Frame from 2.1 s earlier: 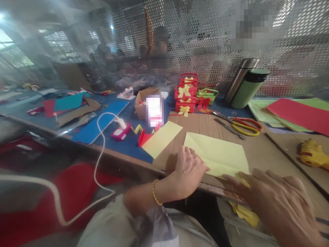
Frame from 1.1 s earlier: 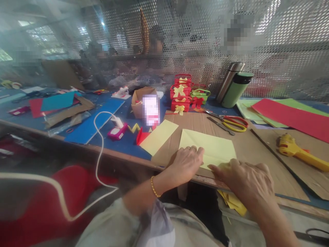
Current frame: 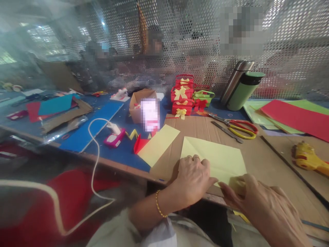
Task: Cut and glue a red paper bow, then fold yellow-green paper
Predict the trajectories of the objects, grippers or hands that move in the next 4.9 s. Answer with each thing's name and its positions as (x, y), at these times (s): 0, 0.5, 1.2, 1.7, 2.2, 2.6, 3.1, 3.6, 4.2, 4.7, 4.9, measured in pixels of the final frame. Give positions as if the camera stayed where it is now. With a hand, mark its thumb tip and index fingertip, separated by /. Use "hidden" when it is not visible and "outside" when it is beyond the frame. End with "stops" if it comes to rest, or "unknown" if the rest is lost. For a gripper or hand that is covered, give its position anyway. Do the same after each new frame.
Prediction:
left hand: (216, 180)/(203, 168) (210, 176)/(201, 165) (198, 169)/(214, 173) (208, 190)/(221, 181) (210, 191)/(218, 181) (209, 191)/(217, 181) (214, 191)/(219, 180) (212, 206)/(210, 180) (214, 192)/(204, 173) (200, 167)/(194, 168) (210, 173)/(195, 164)
right hand: (222, 183)/(241, 192) (236, 185)/(238, 189) (239, 188)/(225, 171) (239, 194)/(225, 182) (261, 203)/(245, 193) (283, 209)/(264, 203) (221, 180)/(232, 189) (230, 188)/(243, 197) (224, 178)/(237, 188) (224, 177)/(232, 183) (226, 177)/(233, 184)

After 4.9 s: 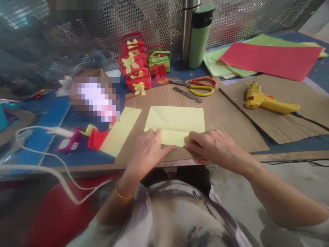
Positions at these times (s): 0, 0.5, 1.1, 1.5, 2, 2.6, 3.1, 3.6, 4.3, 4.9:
left hand: (173, 145)/(160, 142) (170, 142)/(160, 141) (170, 144)/(160, 142) (159, 142)/(152, 145) (148, 141)/(143, 145) (137, 139)/(136, 143) (166, 150)/(169, 145) (159, 148)/(169, 145) (157, 148)/(170, 145) (167, 155)/(167, 144)
right hand: (188, 143)/(196, 147) (190, 142)/(197, 149) (189, 143)/(196, 148) (187, 144)/(195, 148) (188, 145)/(197, 149) (187, 145)/(196, 149) (190, 146)/(191, 151) (181, 153)/(181, 157) (203, 150)/(200, 154) (196, 165)/(195, 144)

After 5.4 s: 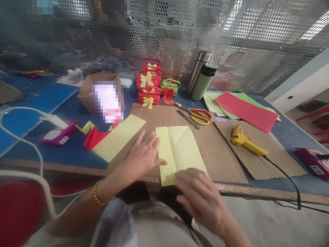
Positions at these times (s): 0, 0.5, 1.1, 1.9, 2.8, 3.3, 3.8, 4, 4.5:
wide creased yellow-green paper sheet: (180, 153) (180, 153) (184, 154) (172, 168) (171, 154) (170, 154) (170, 155) (169, 155) (166, 157)
left hand: (168, 162)/(160, 144) (167, 158)/(160, 138) (174, 175)/(175, 142) (144, 156)/(150, 164) (142, 158)/(145, 158) (141, 159)/(155, 153) (146, 157)/(155, 147) (144, 158)/(154, 154) (142, 160)/(155, 158)
right hand: (176, 198)/(170, 180) (174, 193)/(172, 172) (191, 187)/(190, 169) (195, 186)/(187, 170) (203, 167)/(200, 164) (199, 167)/(190, 160) (198, 168)/(188, 162) (196, 168)/(186, 161) (195, 165)/(183, 157)

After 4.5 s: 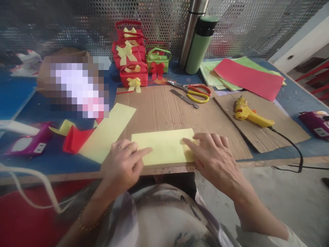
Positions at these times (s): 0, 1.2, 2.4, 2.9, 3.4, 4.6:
left hand: (138, 155)/(151, 149) (128, 162)/(135, 154) (131, 158)/(137, 152) (149, 162)/(162, 153) (166, 167)/(170, 151) (191, 171)/(184, 143)
right hand: (195, 150)/(182, 143) (190, 157)/(176, 144) (197, 157)/(181, 151) (200, 157)/(182, 151) (198, 160)/(188, 152) (197, 160)/(188, 151)

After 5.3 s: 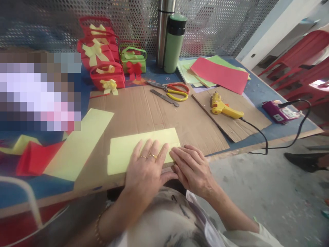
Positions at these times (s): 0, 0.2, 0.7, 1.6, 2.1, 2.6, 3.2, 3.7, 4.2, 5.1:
wide creased yellow-green paper sheet: (144, 150) (145, 150) (149, 152) (151, 153) (150, 152) stops
left hand: (178, 173)/(167, 145) (179, 173)/(168, 145) (180, 179)/(164, 147) (167, 191)/(158, 151) (153, 190)/(144, 151) (138, 193)/(131, 152) (123, 165)/(121, 156) (120, 156)/(115, 164) stops
right hand: (177, 165)/(168, 155) (177, 164)/(168, 154) (172, 170)/(164, 153) (165, 177)/(162, 153) (164, 176)/(164, 153) (164, 176)/(163, 152) (161, 177)/(163, 151) (164, 179)/(166, 151) (164, 178)/(165, 151) (164, 176)/(165, 151)

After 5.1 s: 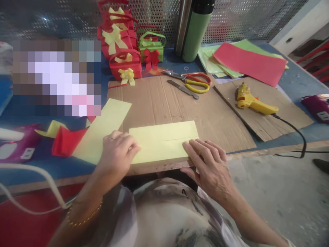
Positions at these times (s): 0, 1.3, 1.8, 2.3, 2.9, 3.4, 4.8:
left hand: (138, 144)/(134, 153) (138, 145)/(136, 151) (132, 147)/(135, 138) (133, 163)/(141, 152) (135, 174)/(141, 157) (141, 173)/(141, 156) (147, 168)/(166, 155)
right hand: (181, 168)/(182, 143) (182, 167)/(184, 148) (182, 168)/(182, 148) (183, 168)/(182, 147) (184, 166)/(182, 147) (183, 167)/(181, 148) (166, 184)/(162, 157)

